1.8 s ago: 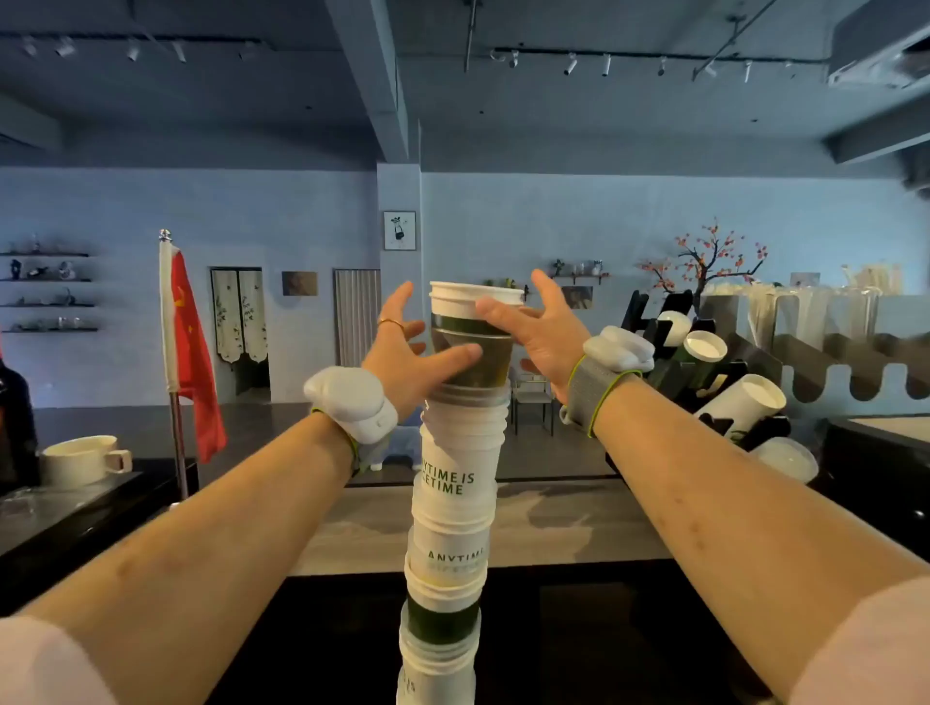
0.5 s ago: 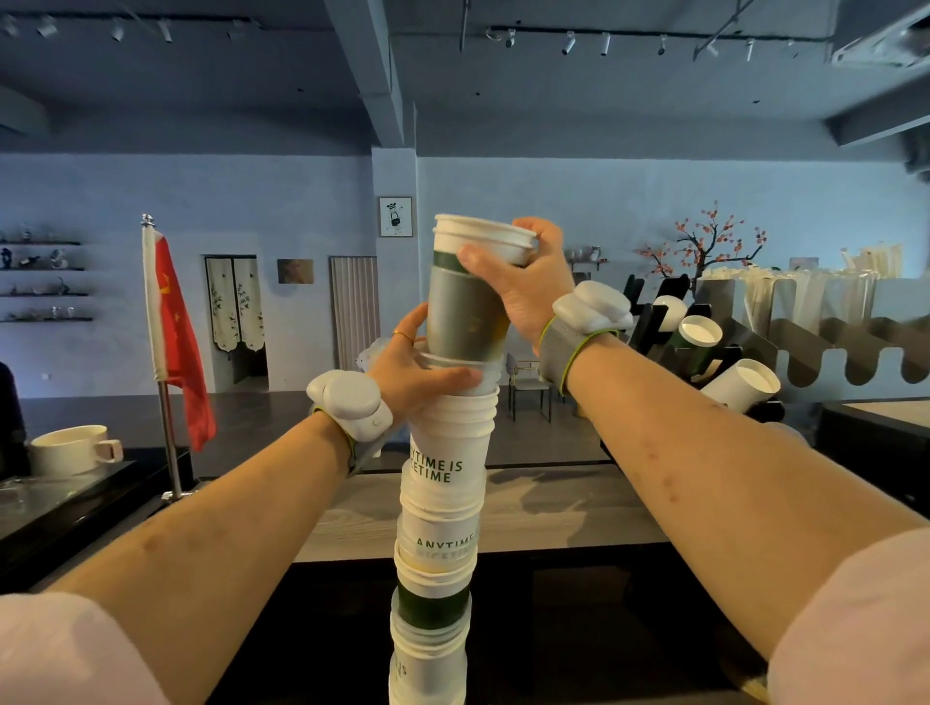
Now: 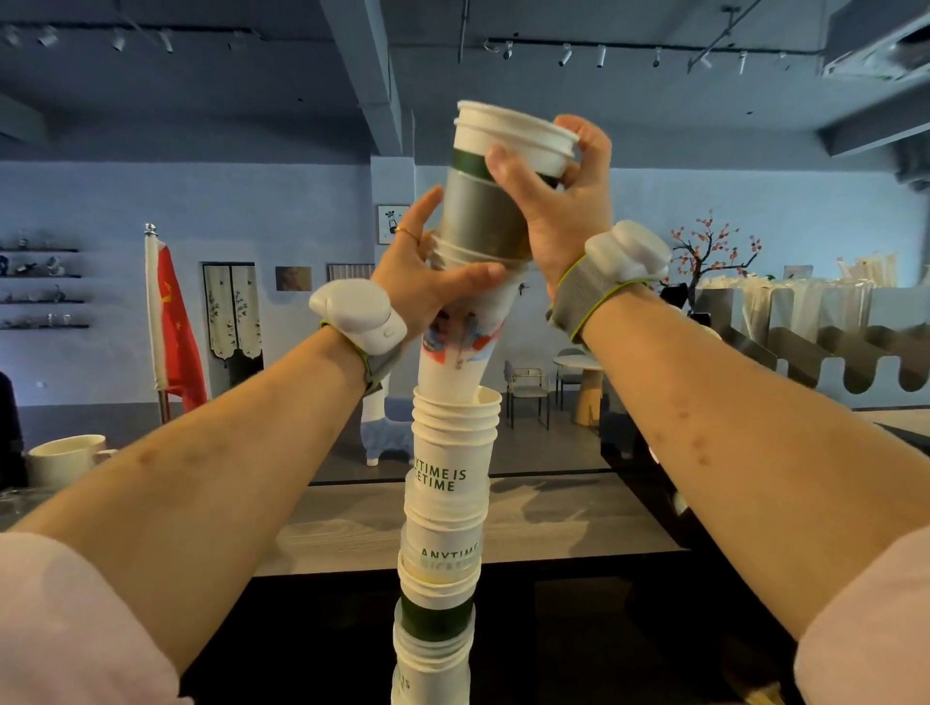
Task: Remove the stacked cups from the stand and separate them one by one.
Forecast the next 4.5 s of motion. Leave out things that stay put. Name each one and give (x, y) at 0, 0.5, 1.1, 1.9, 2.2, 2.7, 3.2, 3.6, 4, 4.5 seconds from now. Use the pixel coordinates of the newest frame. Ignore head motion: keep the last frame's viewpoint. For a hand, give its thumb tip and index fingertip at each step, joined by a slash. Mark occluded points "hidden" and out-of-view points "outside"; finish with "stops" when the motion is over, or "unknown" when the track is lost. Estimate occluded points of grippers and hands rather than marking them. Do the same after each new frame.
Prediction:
green paper cups with white rims: (504, 153) outside (735, 143) (675, 665) (648, 659) (597, 665) (657, 645) (715, 687) (700, 663) (638, 635)
tall frosted cup with yellow print: (487, 221) (588, 63) (702, 243) outside outside outside outside outside outside outside
plastic cup with colorful print: (465, 327) (505, 233) (668, 468) outside outside outside outside stops
left hand: (519, 271)/(446, 195) (586, 174)/(531, 44) (758, 327)/(659, 258) outside outside outside outside/(587, 620) outside/(656, 687) outside outside
right hand: (494, 161)/(552, 135) outside (741, 143)/(666, 196) (659, 678)/(696, 649) (638, 671)/(672, 651) (584, 668)/(619, 649) (635, 647)/(672, 633) (694, 677)/(732, 664) (687, 650)/(711, 638) (619, 616)/(638, 604)

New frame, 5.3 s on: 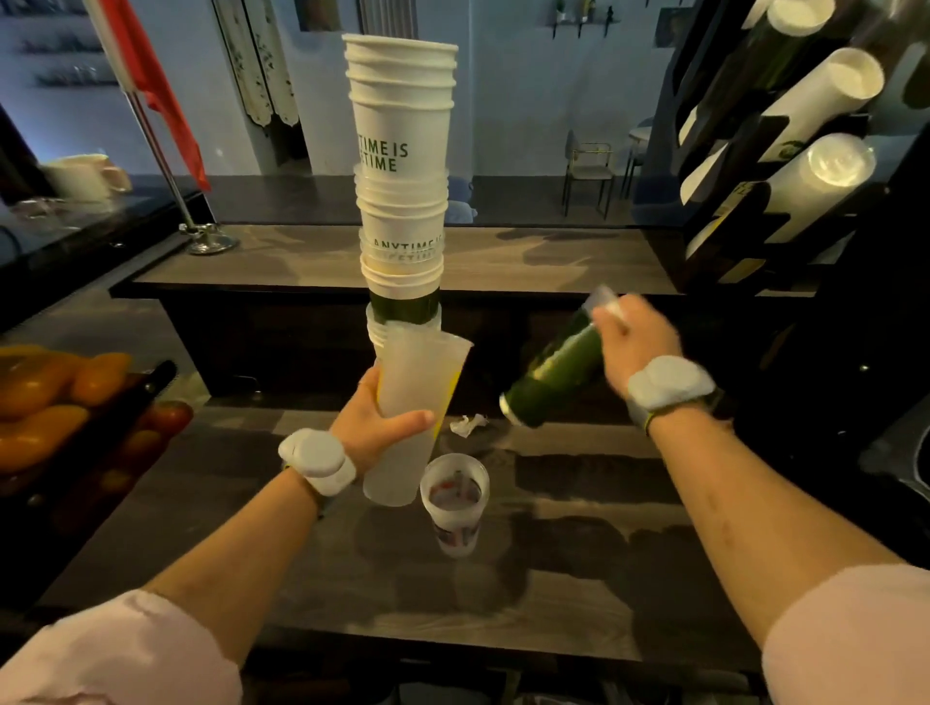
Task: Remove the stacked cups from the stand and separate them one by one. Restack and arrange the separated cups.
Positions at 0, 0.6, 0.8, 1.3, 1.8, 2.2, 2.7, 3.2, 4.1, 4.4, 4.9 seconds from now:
green paper cups with white rims: (559, 371) (506, 458) (502, 470) (498, 476) (502, 492) stops
tall frosted cup with yellow print: (411, 411) (350, 418) (366, 473) (376, 492) (357, 493) stops
stack of white lettered paper cups: (401, 113) (401, 113) (401, 113) (401, 113) (401, 113) (400, 109) (388, 54) (410, 17) outside outside (394, 39)
plastic cup with colorful print: hidden hidden hidden hidden hidden hidden (389, 154) (394, 147) (375, 77) (375, 92) (349, 196)
left hand: (443, 419)/(403, 360) (378, 452)/(344, 400) (389, 512)/(353, 456) (389, 548)/(358, 482) (355, 371)/(332, 338) (416, 197)/(356, 123) (421, 186)/(364, 94) (417, 196)/(378, 114) (414, 202)/(380, 131) (379, 211)/(360, 141) (298, 178)/(309, 161)
right hand: (597, 305)/(608, 325) (516, 441)/(523, 449) (506, 461)/(513, 461) (494, 488)/(504, 470) (458, 288)/(477, 279) (363, 100)/(438, 65) (351, 41)/outside outside outside outside outside/(406, 10)

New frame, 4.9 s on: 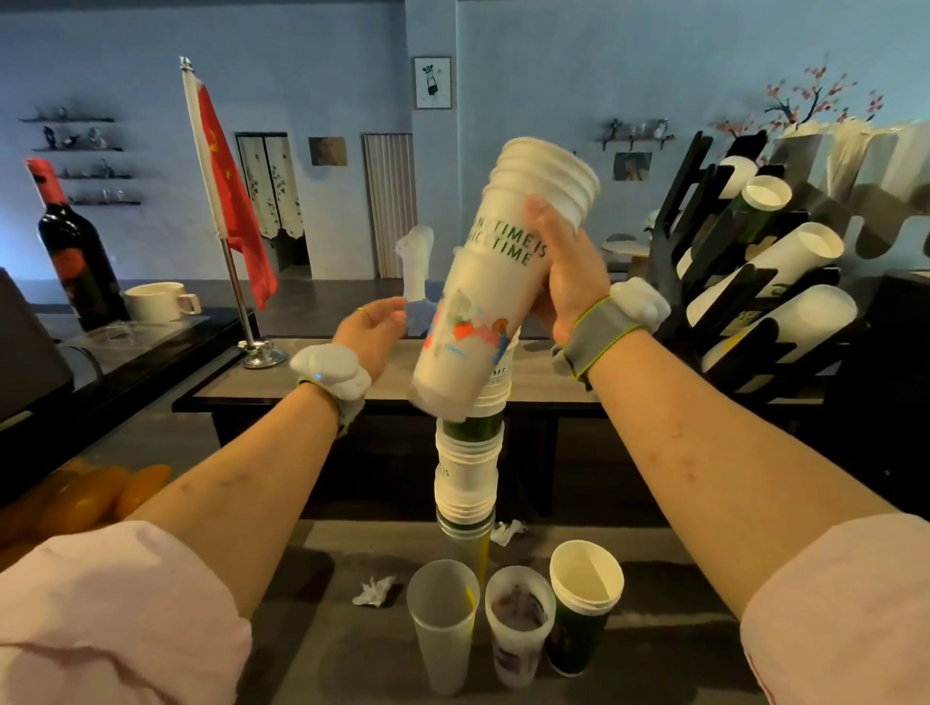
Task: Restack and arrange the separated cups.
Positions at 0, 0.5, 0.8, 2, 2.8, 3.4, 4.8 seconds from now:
stack of white lettered paper cups: (516, 233) (353, 376) (338, 468) (454, 463) (639, 451) (680, 495) (666, 629)
plastic cup with colorful print: (465, 337) (329, 501) (306, 588) (336, 570) (540, 553) (530, 600) (526, 605)
left hand: (404, 316)/(409, 302) (360, 448)/(345, 389) (350, 540)/(315, 475) (368, 578)/(323, 550) (562, 567)/(528, 533) (543, 628)/(519, 619) (637, 597)/(670, 577)
right hand: (521, 201)/(514, 209) (330, 370)/(342, 352) (306, 459)/(340, 432) (439, 451)/(490, 414) (645, 420)/(689, 407) (659, 473)/(725, 447) (695, 575)/(678, 566)

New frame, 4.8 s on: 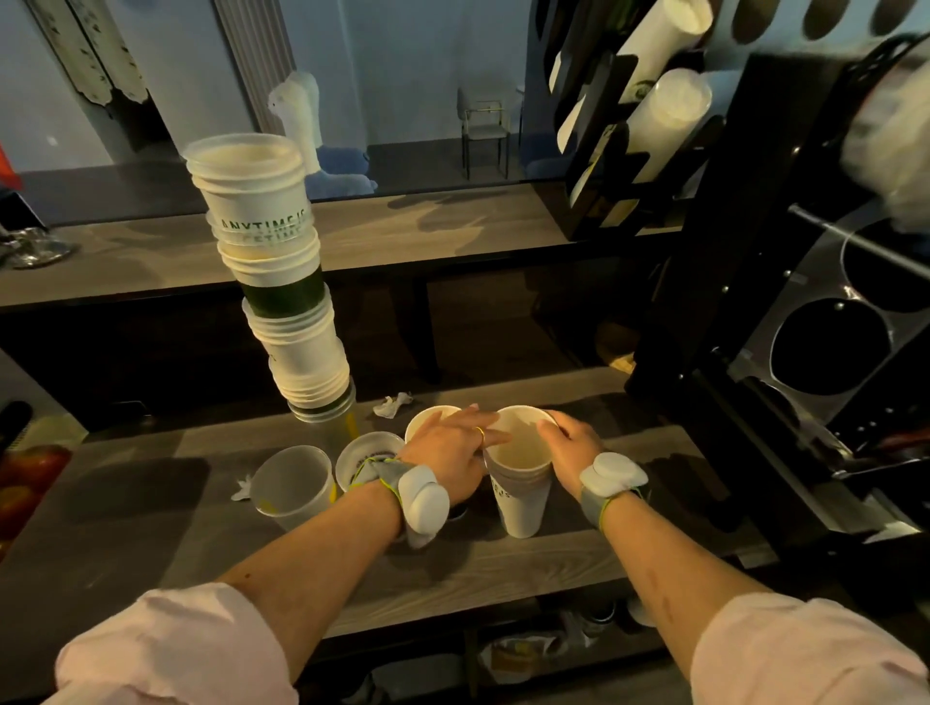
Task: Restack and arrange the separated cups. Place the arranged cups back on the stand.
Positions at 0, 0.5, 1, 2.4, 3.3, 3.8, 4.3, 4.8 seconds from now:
stack of white lettered paper cups: (520, 468) (518, 478) (519, 488) stops
plastic cup with colorful print: (243, 157) (243, 157) (243, 157) outside (337, 312) (427, 414) (441, 398) (358, 425)
white lettered paper cup: (260, 215) (260, 215) (260, 215) (339, 13) (358, 367) (434, 455) (411, 532) (312, 546)
tall frosted cup with yellow print: hidden hidden hidden (336, 62) (362, 400) (428, 481) (406, 560) (319, 571)
green paper cups with white rims: (283, 291) (283, 291) (283, 291) (302, 199) (345, 539) (378, 601) (358, 684) outside
left hand: (478, 449)/(514, 425) (421, 423)/(455, 407) (303, 328)/(265, 316) (308, 303)/(247, 239) (379, 404)/(347, 321) (457, 493)/(418, 374) (430, 578)/(395, 464) (332, 579)/(283, 492)
right hand: (541, 417)/(530, 412) (542, 418)/(545, 413) (356, 296)/(381, 262) (282, 117)/(351, 77) (371, 371)/(392, 345) (445, 398)/(437, 411) (487, 326)/(483, 345) (393, 369)/(398, 384)

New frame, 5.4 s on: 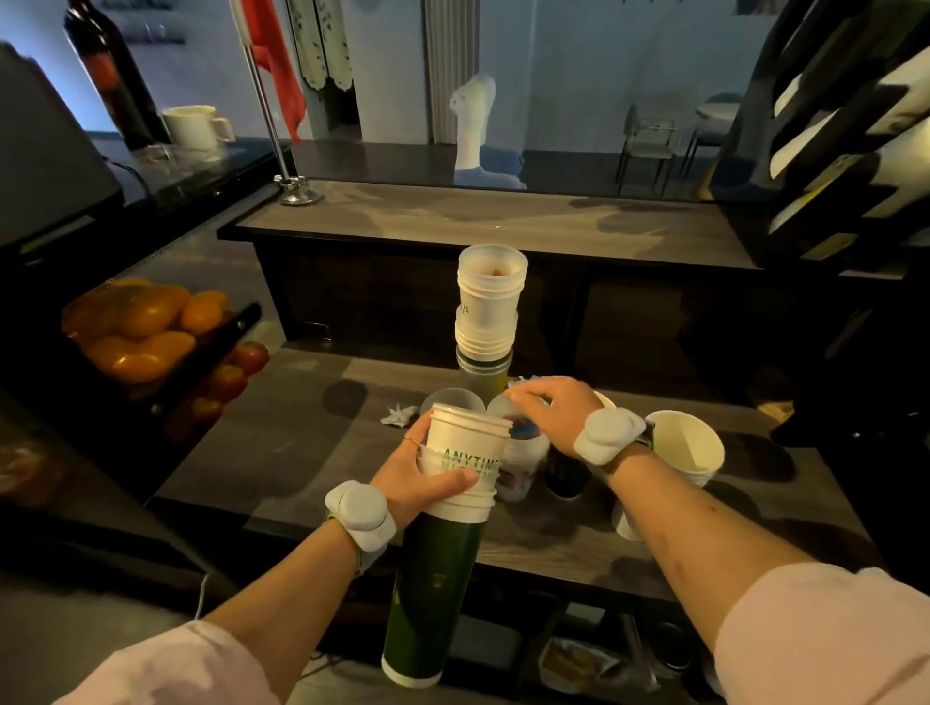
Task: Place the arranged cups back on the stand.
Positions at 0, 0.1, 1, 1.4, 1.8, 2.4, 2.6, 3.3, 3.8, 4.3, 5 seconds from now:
plastic cup with colorful print: (519, 439) (545, 418) (545, 418) (545, 418) (545, 418) hidden hidden hidden hidden hidden hidden
plastic cup with colorful print: hidden hidden (685, 356) (677, 351) (652, 369) (524, 384) (511, 424) stops
white lettered paper cup: (465, 451) (476, 447) (659, 402) (643, 399) (613, 427) (449, 453) (460, 430) (685, 358) (709, 392) (689, 426) (695, 413)
tall frosted cup with yellow print: (459, 477) (469, 473) (636, 433) (623, 428) (587, 455) (435, 483) (446, 464) (597, 449) (586, 391) (585, 382) (600, 373)
green paper cups with white rims: (433, 589) (438, 583) (576, 542) (560, 527) (527, 553) (395, 590) (410, 571) (535, 555) (562, 513) (563, 500) (559, 497)
left hand: (478, 480)/(454, 414) (488, 480)/(466, 415) (662, 452)/(624, 383) (638, 441)/(615, 370) (607, 474)/(584, 399) (449, 496)/(429, 435) (461, 478)/(440, 421) (611, 457)/(586, 409) (603, 397)/(570, 380) (587, 380)/(568, 366) (605, 362)/(597, 370)
right hand: (514, 389)/(503, 393) (496, 395)/(485, 400) (698, 367)/(688, 373) (683, 368)/(684, 377) (638, 359)/(661, 389) (538, 358)/(532, 368) (509, 423)/(502, 418) (758, 291)/(751, 306) (707, 373)/(711, 357) (671, 448)/(674, 415) (610, 372)/(602, 364)

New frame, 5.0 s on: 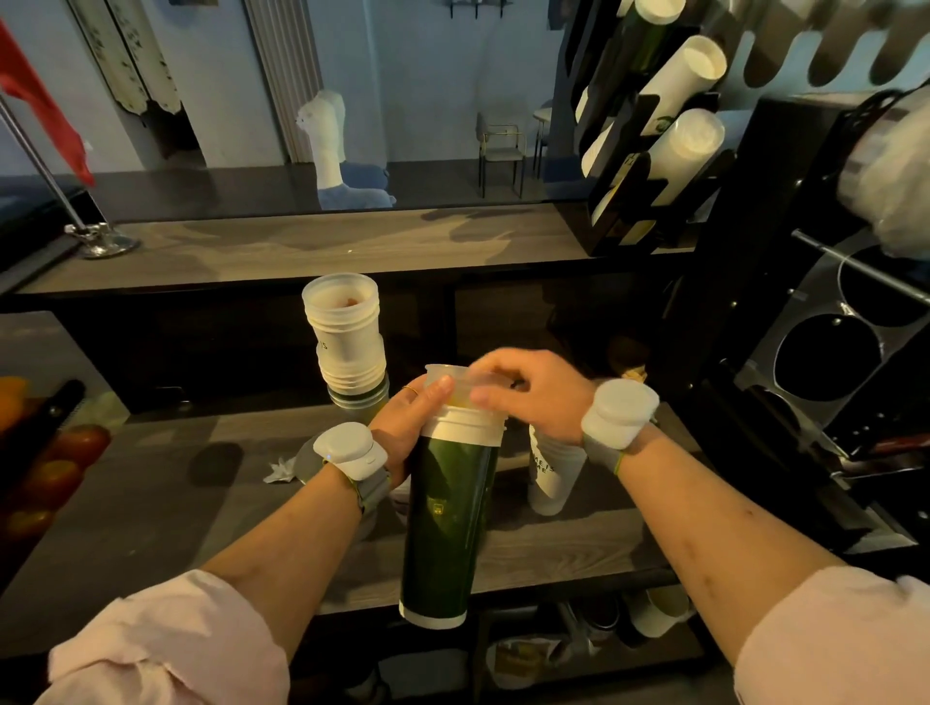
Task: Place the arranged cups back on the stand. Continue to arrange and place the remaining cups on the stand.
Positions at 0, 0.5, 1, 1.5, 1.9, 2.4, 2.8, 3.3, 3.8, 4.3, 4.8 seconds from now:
tall frosted cup with yellow print: (465, 390) (304, 399) (314, 428) (277, 476) (276, 480) (271, 475) stops
green paper cups with white rims: (449, 523) (217, 604) (220, 595) (186, 589) (192, 570) (296, 471) (459, 326) (460, 416) (450, 430) (444, 420) (444, 420)
white paper cup nested with clear cups: (344, 317) (344, 317) (344, 317) (344, 317) (344, 317) (344, 317) (344, 317) (344, 317) (344, 317) (343, 313) (338, 280)
left hand: (464, 380)/(468, 384) (250, 434)/(275, 441) (223, 437)/(249, 447) (182, 436)/(212, 447) (179, 423)/(208, 430) (281, 326)/(303, 331) (414, 423)/(424, 407) (389, 479)/(392, 469) (416, 462)/(403, 449) (367, 359)/(317, 316) (369, 355)/(326, 322)
right hand: (470, 389)/(463, 381) (353, 339)/(366, 362) (318, 406)/(336, 412) (280, 490)/(281, 495) (289, 512)/(273, 481) (295, 404)/(302, 378) (466, 301)/(491, 303) (467, 428)/(474, 432) (437, 408)/(454, 401) (349, 348)/(343, 307) (337, 277)/(350, 258)

